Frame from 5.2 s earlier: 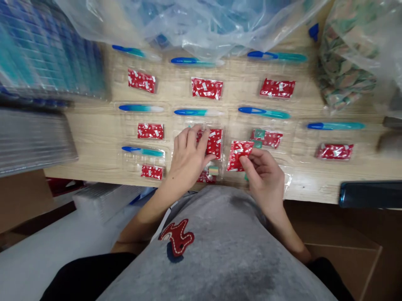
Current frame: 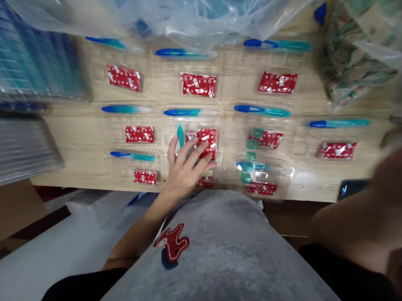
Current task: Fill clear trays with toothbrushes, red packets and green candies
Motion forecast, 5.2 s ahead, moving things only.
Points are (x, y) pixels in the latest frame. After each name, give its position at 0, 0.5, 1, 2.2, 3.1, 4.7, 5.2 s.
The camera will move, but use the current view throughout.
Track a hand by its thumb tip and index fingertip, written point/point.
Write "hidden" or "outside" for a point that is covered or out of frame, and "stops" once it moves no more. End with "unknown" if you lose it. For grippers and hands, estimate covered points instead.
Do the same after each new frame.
red patterned packet: (208, 144) (210, 147) (203, 188) (128, 139) (188, 150) (187, 156) (187, 156)
left hand: (211, 164)/(211, 160) (212, 144)/(212, 138) (190, 164)/(188, 169) (130, 146)/(128, 142) (182, 154)/(181, 141) (170, 148)/(167, 139) (161, 152)/(158, 140)

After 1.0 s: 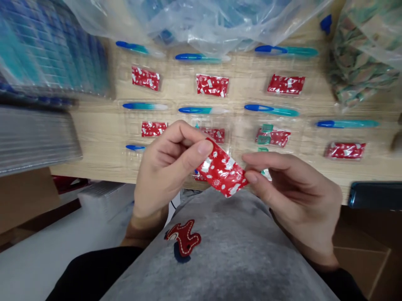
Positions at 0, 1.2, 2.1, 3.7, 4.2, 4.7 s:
red patterned packet: (222, 169) (154, 125) (201, 145) (199, 150) stops
left hand: (217, 139)/(211, 149) (153, 134)/(152, 130) (195, 148)/(195, 136) (186, 139)/(182, 132) (178, 143)/(173, 134) (183, 140)/(179, 133)
right hand: (245, 174)/(240, 158) (259, 164)/(261, 151) (306, 150)/(309, 140) unknown

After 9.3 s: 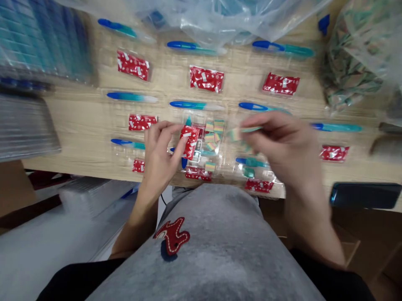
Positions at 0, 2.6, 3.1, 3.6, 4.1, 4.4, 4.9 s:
red patterned packet: (190, 142) (183, 131) (173, 127) (173, 130) (170, 132) (168, 132) (172, 133)
green striped candy: hidden hidden hidden (234, 140) (211, 142) (210, 144) (206, 146)
left hand: (186, 139)/(185, 127) (175, 130)/(174, 129) (165, 126)/(166, 128) (165, 128)/(163, 129) (159, 133)/(159, 131) (157, 133)/(156, 130) (161, 131)/(161, 131)

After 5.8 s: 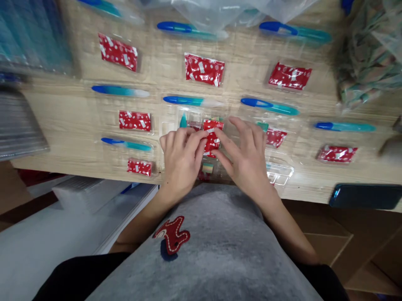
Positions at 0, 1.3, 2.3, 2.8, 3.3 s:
left hand: (207, 142)/(210, 135) (185, 146)/(184, 133) (185, 145)/(183, 133) (166, 138)/(172, 130) (177, 143)/(178, 131)
right hand: (214, 149)/(212, 132) (267, 154)/(271, 150) (231, 170)/(236, 143) (215, 152)/(217, 131) (214, 152)/(215, 137)

